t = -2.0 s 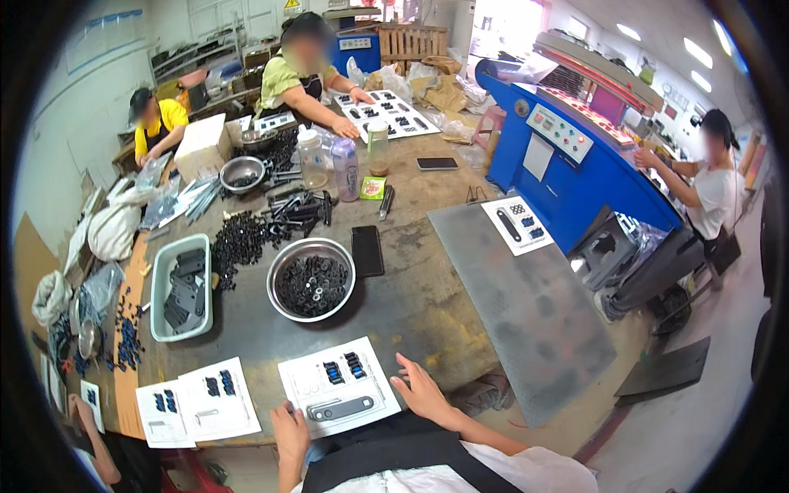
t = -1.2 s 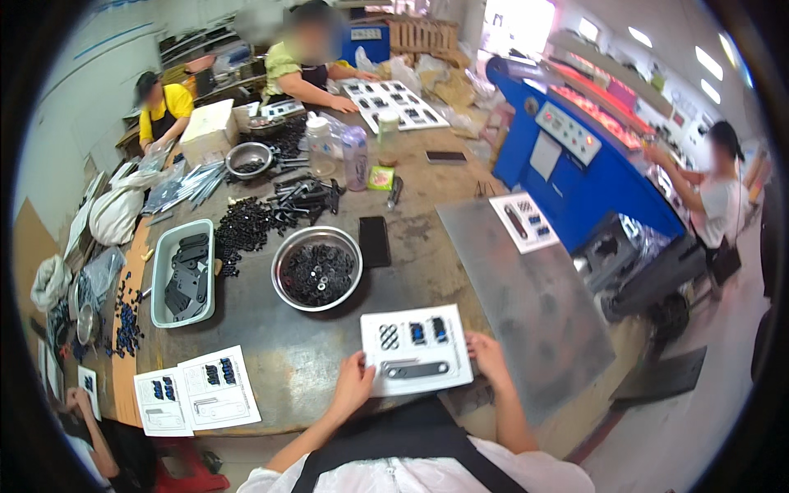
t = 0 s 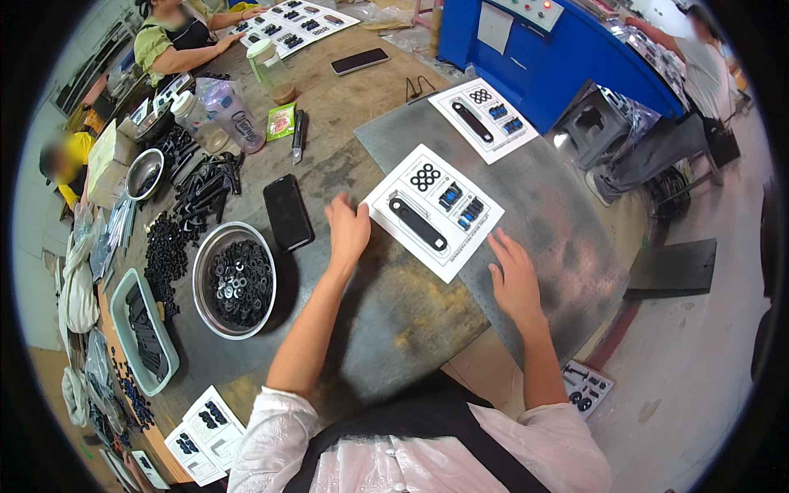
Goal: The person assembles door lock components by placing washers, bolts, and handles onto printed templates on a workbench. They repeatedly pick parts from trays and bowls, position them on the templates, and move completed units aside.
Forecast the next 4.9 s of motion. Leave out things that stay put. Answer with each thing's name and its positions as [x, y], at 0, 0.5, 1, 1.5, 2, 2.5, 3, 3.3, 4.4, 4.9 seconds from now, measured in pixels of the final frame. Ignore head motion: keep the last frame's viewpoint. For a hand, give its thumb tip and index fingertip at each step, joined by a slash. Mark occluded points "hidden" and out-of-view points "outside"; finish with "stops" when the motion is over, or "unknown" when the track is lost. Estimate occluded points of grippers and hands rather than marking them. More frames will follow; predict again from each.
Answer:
white printed parts card: [433, 212] [426, 184] [423, 159] [422, 157] [425, 149] stops
white printed parts card: [216, 426] [216, 426] [216, 426] [216, 426] [216, 426] [216, 426] [216, 426] [224, 429] [265, 397] [356, 341]
white printed parts card: [191, 452] [191, 452] [191, 452] [191, 452] [191, 452] [191, 452] [191, 452] [191, 452] [220, 436] [271, 416]
left hand: [363, 203]/[346, 191] [361, 179]/[358, 172] [358, 152]/[358, 143] [389, 181]/[377, 157] [390, 174]/[380, 151] [393, 174]/[382, 150] [398, 319]/[395, 284] [215, 423]/[203, 421] [204, 455]/[207, 455] [252, 436]/[253, 438]
right hand: [494, 266]/[493, 238] [474, 243]/[475, 213] [460, 218]/[466, 190] [458, 217]/[463, 188] [453, 216]/[467, 185] [455, 214]/[469, 185] [458, 203]/[470, 175] [318, 373]/[306, 350] [299, 372]/[290, 360] [405, 298]/[396, 297]

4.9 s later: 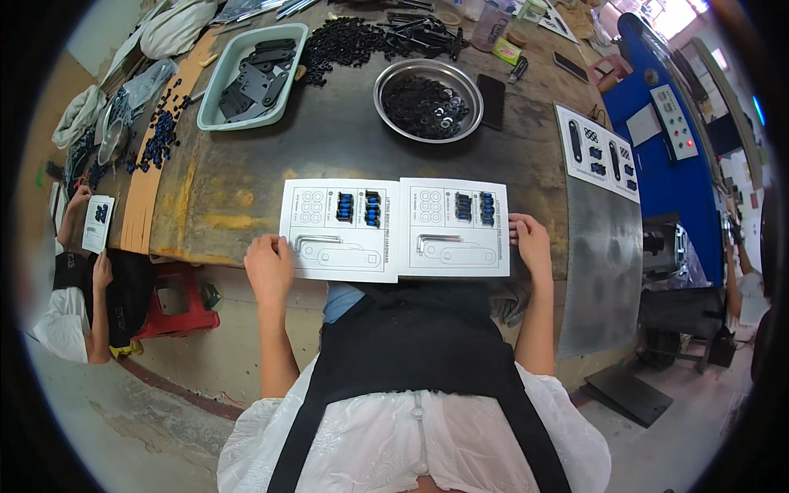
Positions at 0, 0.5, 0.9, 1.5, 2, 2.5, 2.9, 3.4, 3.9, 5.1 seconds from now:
white printed parts card: [454, 227] [485, 232] stops
white printed parts card: [340, 229] [376, 232] stops
handful of black washers: hidden hidden hidden [447, 113] [459, 204] stops
left hand: [283, 241]/[278, 244] [315, 240]/[307, 244] [303, 215]/[301, 220] [284, 228]/[284, 228] [302, 217]/[302, 215] [342, 221]/[341, 218] [319, 213]/[318, 209] [332, 228]/[334, 221] [338, 233]/[341, 223] [338, 222]/[342, 211]
right hand: [518, 221]/[509, 217] [538, 200]/[537, 196] [417, 133]/[411, 107] [444, 116]/[446, 107] [467, 206]/[468, 196] [469, 211]/[472, 198] [345, 212]/[342, 202] [361, 195]/[346, 190] [373, 231]/[358, 221] [373, 217]/[359, 209]

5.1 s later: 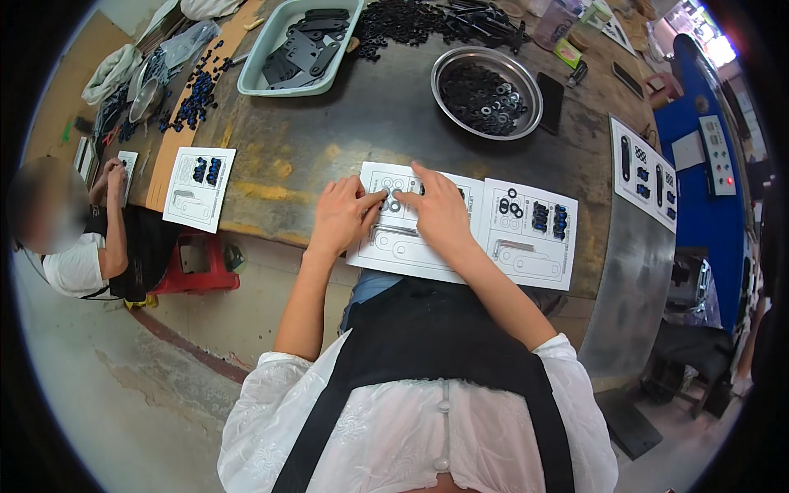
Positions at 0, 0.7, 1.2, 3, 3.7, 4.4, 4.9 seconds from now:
left hand: [378, 205]/[384, 194] [371, 197]/[377, 182] [353, 202]/[358, 192] [379, 186]/[381, 181] [492, 220]/[501, 214] [499, 222]/[512, 211] [491, 213]/[499, 207]
right hand: [416, 204]/[401, 194] [478, 124]/[480, 109] [495, 107]/[495, 105] [413, 186]/[407, 183] [524, 226]/[522, 216] [523, 238]/[520, 227] [521, 227]/[518, 218]

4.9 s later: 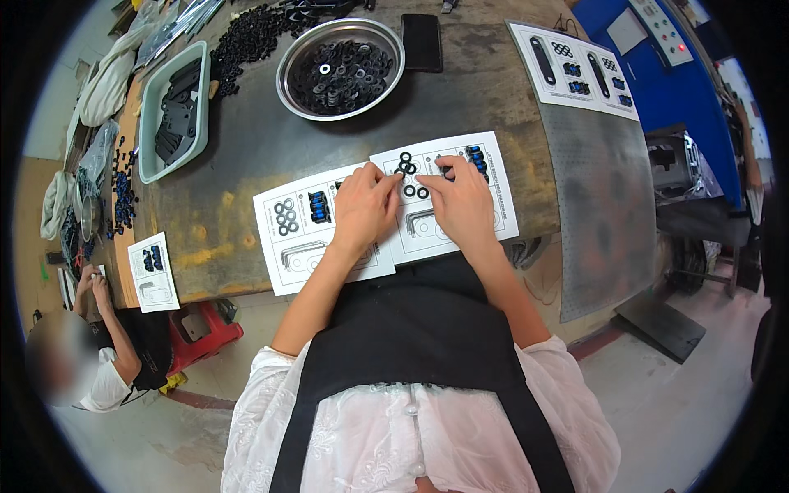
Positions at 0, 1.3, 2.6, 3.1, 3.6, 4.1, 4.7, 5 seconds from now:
flat black handle plate: hidden hidden hidden hidden hidden [185, 134] [352, 176] [430, 207]
flat black handle plate: hidden hidden hidden hidden hidden [185, 134] [352, 176] [430, 207]
left hand: [395, 189]/[401, 179] [399, 195]/[404, 185] [394, 184]/[405, 170] [355, 153]/[358, 131] [177, 119]/[168, 135] [188, 112]/[180, 128] [362, 203]/[363, 213] [399, 229]/[411, 208]
right hand: [433, 190]/[425, 182] [433, 179]/[427, 176] [429, 164]/[420, 159] [439, 170]/[430, 161] [477, 173]/[467, 164] [468, 168]/[458, 158] [378, 189]/[361, 178] [433, 213]/[423, 204]

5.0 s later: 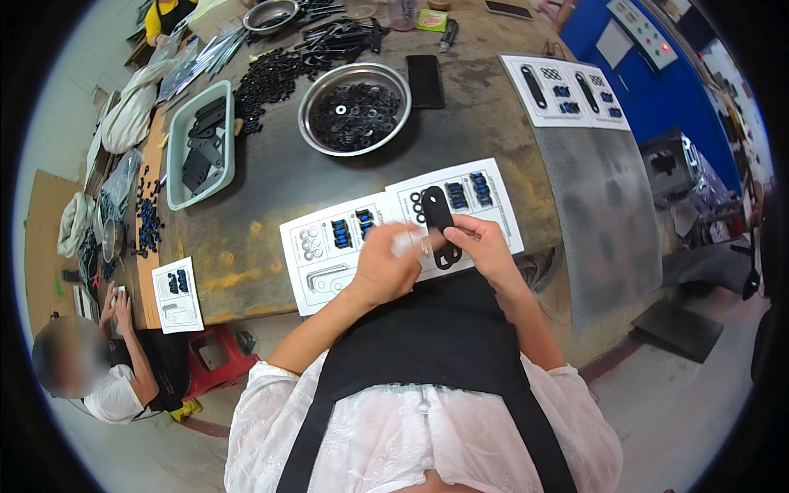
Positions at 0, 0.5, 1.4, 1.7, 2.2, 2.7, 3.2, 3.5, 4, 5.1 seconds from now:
flat black handle plate: [440, 227] [499, 208] [471, 245] [467, 243] stops
flat black handle plate: [440, 227] [445, 248] [471, 242] [467, 242] stops
flat black handle plate: hidden hidden hidden hidden hidden hidden hidden [213, 160] [320, 196] [346, 279]
flat black handle plate: hidden hidden hidden hidden hidden hidden hidden [214, 160] [320, 196] [283, 307]
left hand: [413, 249]/[423, 228] [431, 232]/[435, 229] [447, 265]/[442, 256] [438, 260]/[432, 257] [434, 259]/[430, 258] [322, 172]/[319, 166] [219, 182]/[215, 177] [216, 145]/[217, 149] [322, 189]/[324, 191] [282, 290]/[280, 292]
right hand: [443, 232]/[434, 226] [508, 222]/[503, 207] [491, 251]/[484, 228] [484, 247]/[481, 231] [478, 248]/[482, 236] [495, 242]/[491, 227] [509, 236]/[498, 231] [500, 227]/[488, 223] [340, 205]/[335, 178] [361, 273]/[354, 268]

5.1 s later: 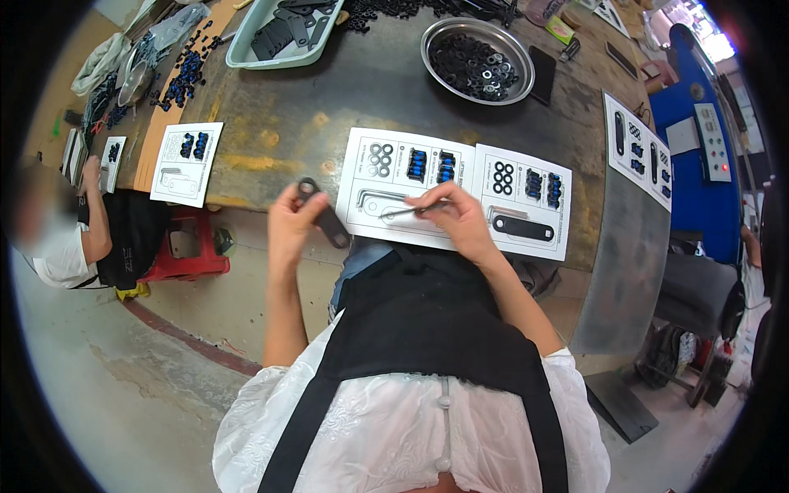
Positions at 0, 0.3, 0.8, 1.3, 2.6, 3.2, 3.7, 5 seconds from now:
white printed parts card: [521, 202] [521, 202] [521, 202] [521, 202] [521, 202] [520, 206] [505, 199] [598, 275]
handful of black washers: [503, 177] [503, 177] [503, 177] [503, 177] [503, 177] [500, 179] [481, 169] [615, 256]
flat black handle plate: [523, 228] [523, 228] [523, 228] [523, 228] [523, 228] [521, 230] [501, 221] [588, 276]
flat black handle plate: [523, 227] [523, 227] [523, 227] [523, 227] [523, 227] [521, 228] [502, 220] [589, 276]
flat black handle plate: [415, 211] [407, 230] [419, 226] [430, 227] [398, 209] stops
flat black handle plate: [323, 213] [303, 217] [394, 215] [430, 226] [398, 208] stops
left hand: [327, 194]/[322, 196] [301, 195]/[298, 200] [381, 209]/[383, 197] [391, 241]/[385, 232] [366, 216]/[366, 209] [461, 223]/[466, 203] [444, 213]/[447, 195] [484, 225]/[492, 222]
right hand: [426, 213]/[422, 203] [431, 235]/[424, 229] [443, 231]/[436, 203] [442, 227]/[445, 219] [421, 225]/[425, 206] [580, 238]/[585, 225] [552, 207]/[552, 212] [603, 320]/[594, 327]

